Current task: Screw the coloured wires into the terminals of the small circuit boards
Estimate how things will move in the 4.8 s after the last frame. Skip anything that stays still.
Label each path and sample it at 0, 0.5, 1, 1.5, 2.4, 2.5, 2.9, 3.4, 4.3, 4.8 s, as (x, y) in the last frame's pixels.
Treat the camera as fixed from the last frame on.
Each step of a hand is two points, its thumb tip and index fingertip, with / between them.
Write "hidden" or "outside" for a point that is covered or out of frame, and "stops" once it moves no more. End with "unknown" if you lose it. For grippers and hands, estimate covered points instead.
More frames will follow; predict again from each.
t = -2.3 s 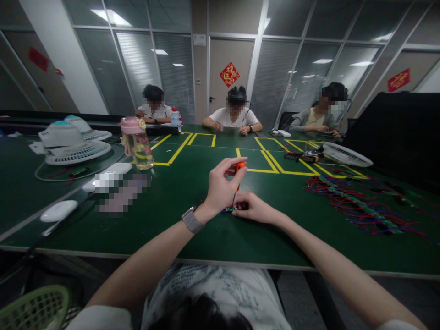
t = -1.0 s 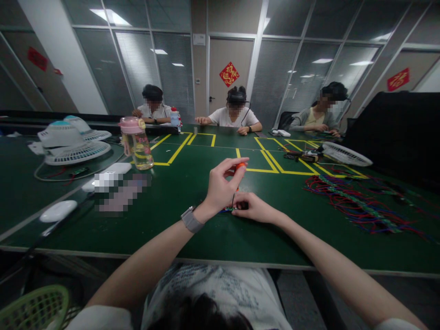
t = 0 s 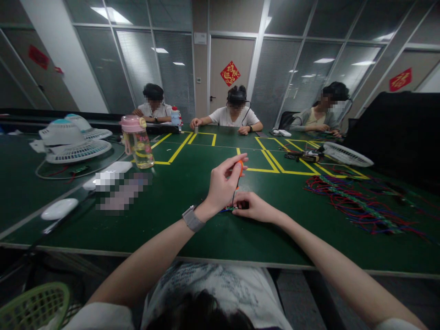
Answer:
left hand: (243, 164)/(248, 156) (248, 169)/(250, 162) (244, 166)/(250, 156) (242, 165)/(249, 163) (243, 166)/(251, 158) (247, 169)/(251, 160) (244, 167)/(254, 161) (250, 171)/(253, 164) (243, 166)/(252, 158) (246, 168)/(251, 161)

